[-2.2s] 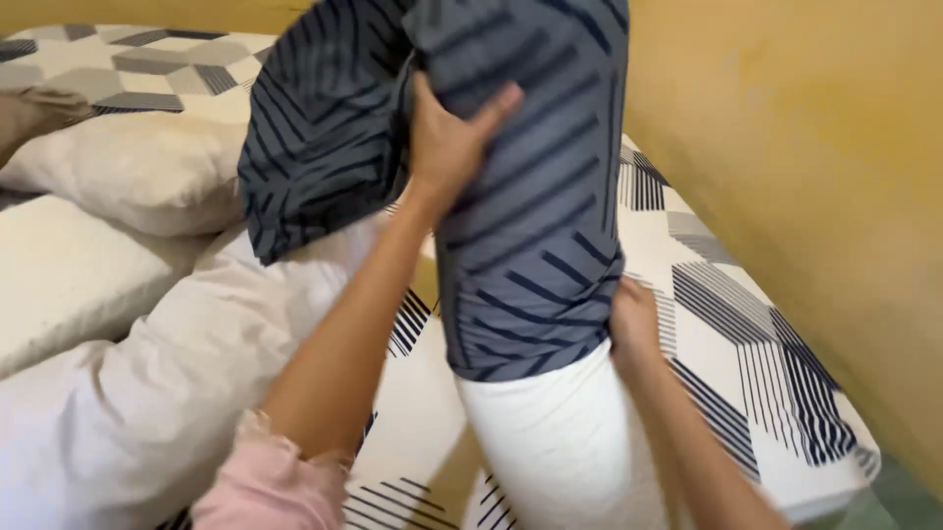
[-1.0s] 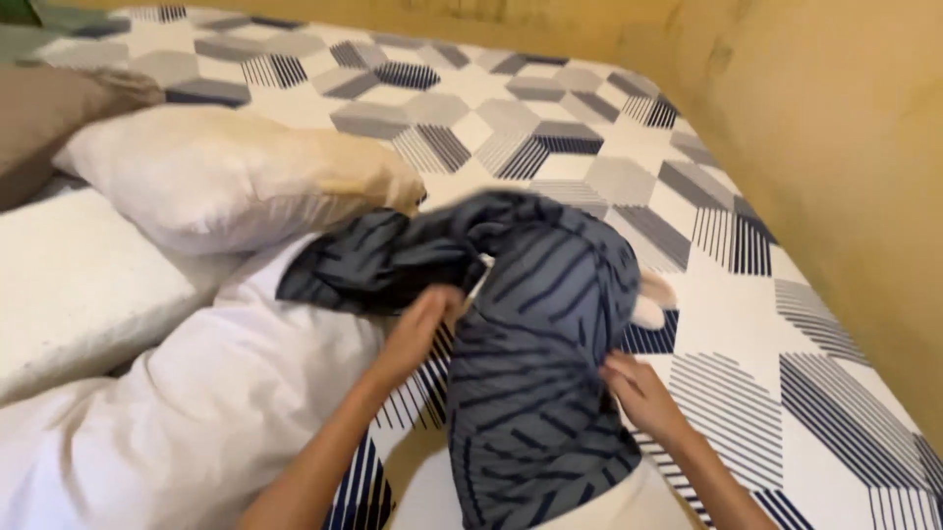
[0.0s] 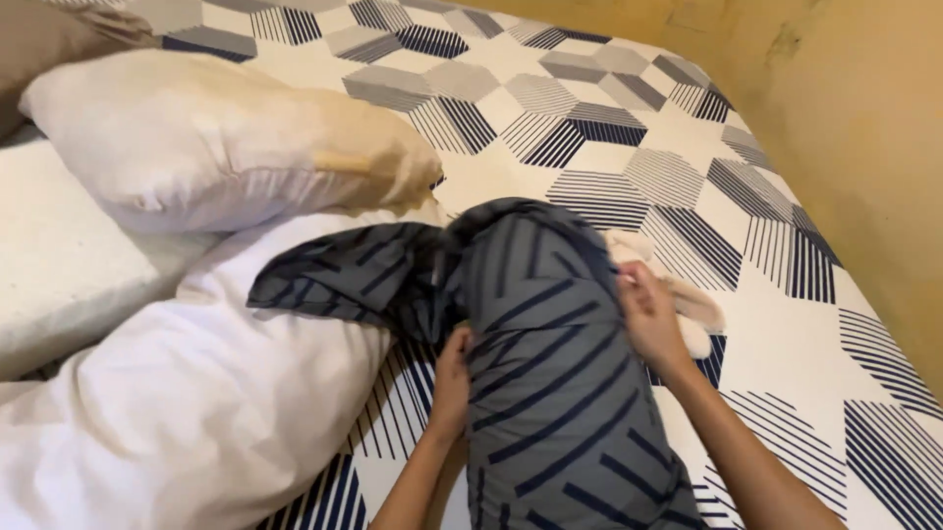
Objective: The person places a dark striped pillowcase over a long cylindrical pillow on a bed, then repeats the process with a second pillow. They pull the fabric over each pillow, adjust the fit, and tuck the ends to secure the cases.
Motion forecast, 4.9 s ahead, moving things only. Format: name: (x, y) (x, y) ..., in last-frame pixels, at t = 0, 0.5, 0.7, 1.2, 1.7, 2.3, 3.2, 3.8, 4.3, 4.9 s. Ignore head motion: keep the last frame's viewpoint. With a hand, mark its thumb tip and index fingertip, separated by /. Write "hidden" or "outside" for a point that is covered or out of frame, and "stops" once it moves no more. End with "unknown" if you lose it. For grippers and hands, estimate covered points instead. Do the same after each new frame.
dark striped pillowcase: (545, 353) (541, 359) (541, 366) (516, 389) (517, 363) (549, 347) (545, 390) (564, 411) (559, 409) (508, 387)
white cylindrical bolster pillow: (567, 464) (557, 487) (546, 492) (540, 510) (529, 473) (565, 480) outside outside outside (563, 506)
left hand: (475, 344)/(488, 325) (512, 263)/(518, 232) (495, 328)/(499, 323) (461, 393)/(458, 372) (447, 304)/(454, 289) (450, 302)/(458, 290) (452, 345)/(420, 301) (520, 413)/(502, 392) (529, 388)/(535, 383) (444, 347)/(417, 327)
right hand: (623, 272)/(615, 278) (613, 352)/(632, 369) (636, 330)/(637, 316) (592, 328)/(597, 334) (634, 340)/(609, 337) (659, 319)/(634, 309) (637, 356)/(615, 351) (629, 327)/(621, 311) (647, 445)/(633, 427) (589, 318)/(585, 328)

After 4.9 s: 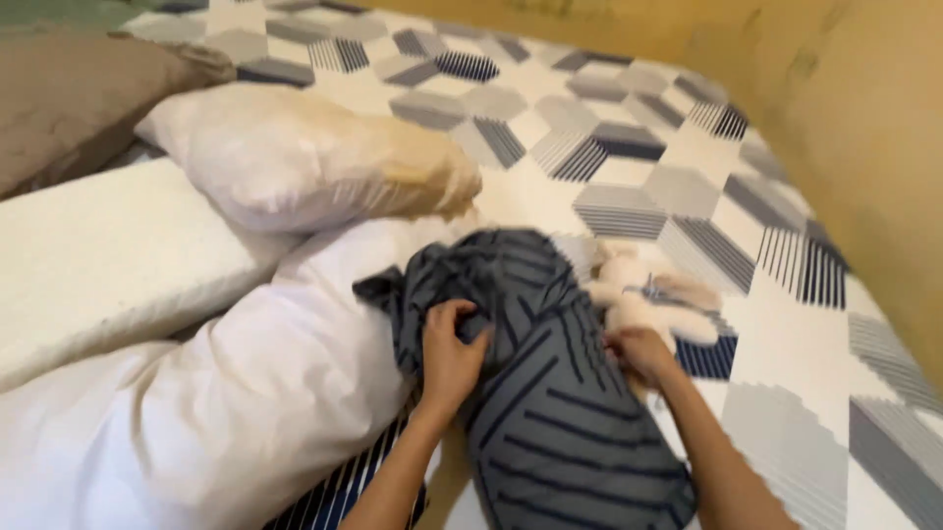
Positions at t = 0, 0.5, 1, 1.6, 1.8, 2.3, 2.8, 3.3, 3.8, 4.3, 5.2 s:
dark striped pillowcase: (542, 375) (538, 363) (559, 346) (579, 343) (567, 343) (550, 378) (563, 322) (532, 405) (558, 342) (537, 358) (531, 394)
white cylindrical bolster pillow: (589, 478) (568, 446) (597, 483) (588, 459) (586, 448) (567, 467) (582, 455) (547, 483) (575, 462) (576, 470) (586, 491)
left hand: (496, 331)/(473, 315) (502, 237)/(469, 223) (656, 356)/(657, 347) (490, 247)/(482, 236) (498, 270)/(493, 252) (486, 339)/(488, 347) (467, 254)/(486, 250) (475, 339)/(489, 341) (503, 268)/(499, 253) (466, 327)/(466, 307) (486, 358)/(489, 354)
right hand: (614, 323)/(610, 332) (573, 271)/(570, 270) (656, 396)/(649, 376) (642, 280)/(646, 273) (611, 276)/(611, 271) (619, 323)/(613, 315) (660, 216)/(648, 206) (635, 414)/(626, 413) (632, 321)/(622, 284) (616, 340)/(613, 305) (540, 261)/(537, 255)

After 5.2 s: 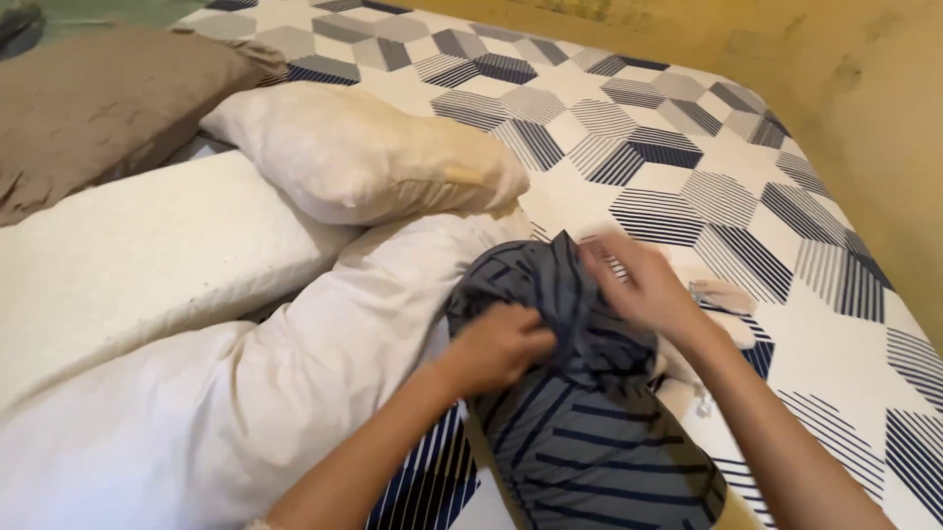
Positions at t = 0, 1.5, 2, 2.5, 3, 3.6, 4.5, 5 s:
dark striped pillowcase: (575, 390) (560, 363) (560, 362) (564, 356) (547, 355) (567, 424) (483, 390) (530, 415)
white cylindrical bolster pillow: (626, 486) (621, 469) (621, 469) (596, 429) (572, 400) outside (551, 463) (593, 521)
left hand: (530, 353)/(533, 350) (474, 202)/(473, 213) (477, 195)/(479, 184) (522, 278)/(509, 277) (475, 284)/(482, 286) (537, 321)/(490, 273) (474, 305)/(439, 299) (449, 273)/(439, 281)
right hand: (590, 262)/(584, 256) (548, 315)/(548, 306) (560, 309)/(567, 314) (564, 244)/(560, 235) (541, 233)/(547, 269) (593, 280)/(595, 303) (520, 315)/(512, 317) (604, 384)/(613, 388)

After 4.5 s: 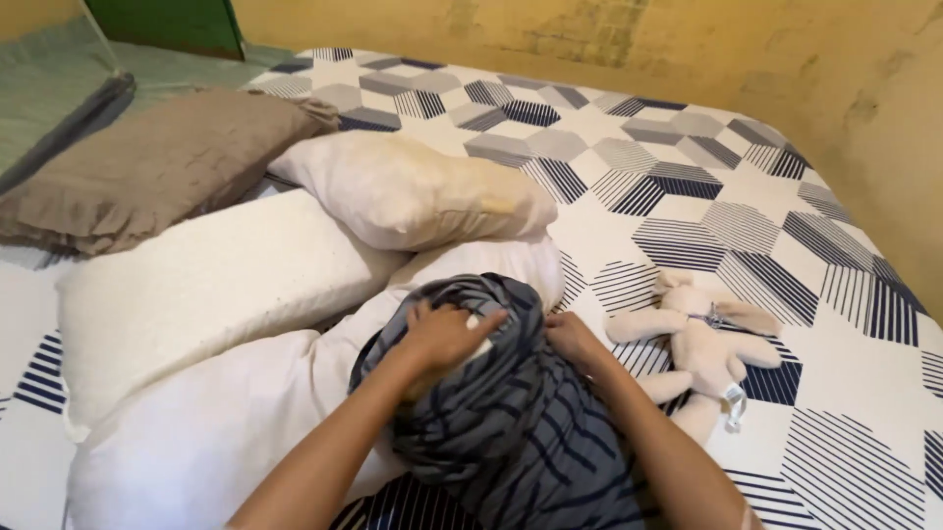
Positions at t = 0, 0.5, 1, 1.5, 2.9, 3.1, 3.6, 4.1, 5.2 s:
dark striped pillowcase: (508, 405) (554, 429) (540, 387) (565, 360) (606, 421) (658, 444) (651, 461) (674, 498) (694, 475)
white cylindrical bolster pillow: (575, 471) outside outside outside outside outside outside outside outside
left hand: (497, 321)/(466, 318) (474, 292)/(465, 300) (516, 216)/(514, 223) (566, 158)/(556, 176) (558, 339)/(555, 330) (576, 343)/(579, 327) (488, 455)/(490, 442) (550, 441)/(541, 401) (548, 432)/(539, 406)
right hand: (542, 336)/(535, 338) (628, 403)/(637, 409) (697, 434)/(693, 439) (699, 420)/(706, 431) (856, 367)/(882, 382) (800, 360)/(837, 386) (755, 368)/(789, 381) (706, 407)/(706, 399) (664, 343)/(689, 357)

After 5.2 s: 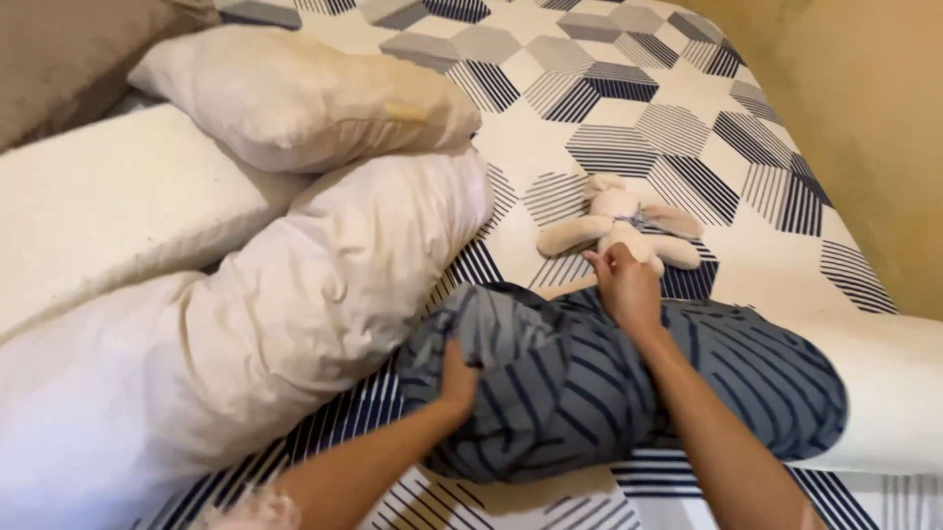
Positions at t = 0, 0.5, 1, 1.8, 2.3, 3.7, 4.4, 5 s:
dark striped pillowcase: (611, 380) (590, 370) (613, 315) (616, 263) (621, 249) (557, 331) (587, 332) (560, 291)
white cylindrical bolster pillow: (877, 390) (854, 362) (858, 363) (823, 301) (845, 293) (785, 263) (808, 260) (787, 261)
left hand: (476, 355)/(467, 330) (471, 342)/(470, 348) (462, 245)/(453, 248) (464, 259)/(460, 239) (474, 212)/(467, 211) (430, 274)/(424, 272) (495, 316)/(466, 319) (403, 294)/(393, 306)
right hand: (585, 256)/(609, 269) (742, 273)/(761, 289) (546, 325)/(555, 291) (552, 293)/(534, 277) (620, 293)/(617, 269) (536, 265)/(539, 265) (672, 210)/(683, 233) (528, 322)/(550, 297)

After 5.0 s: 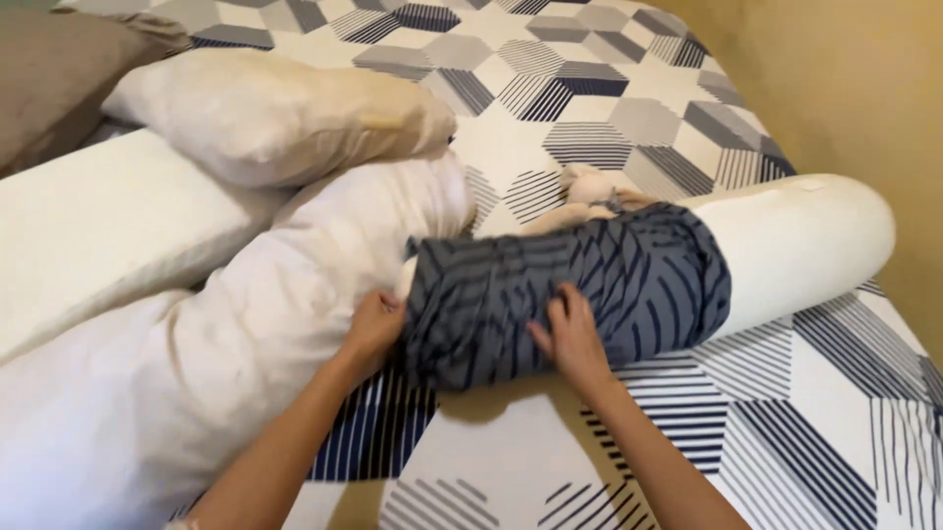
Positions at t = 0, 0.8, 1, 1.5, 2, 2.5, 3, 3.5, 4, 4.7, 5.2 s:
dark striped pillowcase: (560, 291) (578, 272) (596, 256) (604, 325) (620, 345) (586, 321) (600, 296) (567, 310) (585, 281) (540, 348) (565, 379)
white cylindrical bolster pillow: (781, 250) (793, 246) (800, 239) (780, 225) (800, 239) (801, 231) (886, 234) (833, 255) (919, 305) (849, 336) (895, 345)
left hand: (406, 302)/(397, 313) (427, 267)/(439, 274) (457, 247)/(469, 258) (459, 315)/(447, 317) (541, 344)/(533, 346) (489, 318)/(491, 315) (408, 327)/(429, 324) (420, 269)/(410, 293) (389, 181)/(396, 183) (598, 270)/(570, 248) (647, 345)/(612, 294)
right hand: (529, 323)/(549, 298) (611, 314)/(612, 313) (653, 298)/(632, 308) (695, 264)/(713, 284) (660, 272)/(666, 277) (667, 214)/(709, 195) (835, 245)/(837, 267) (674, 210)/(703, 224) (797, 219)/(800, 222) (679, 277)/(702, 273) (762, 265)/(769, 280)

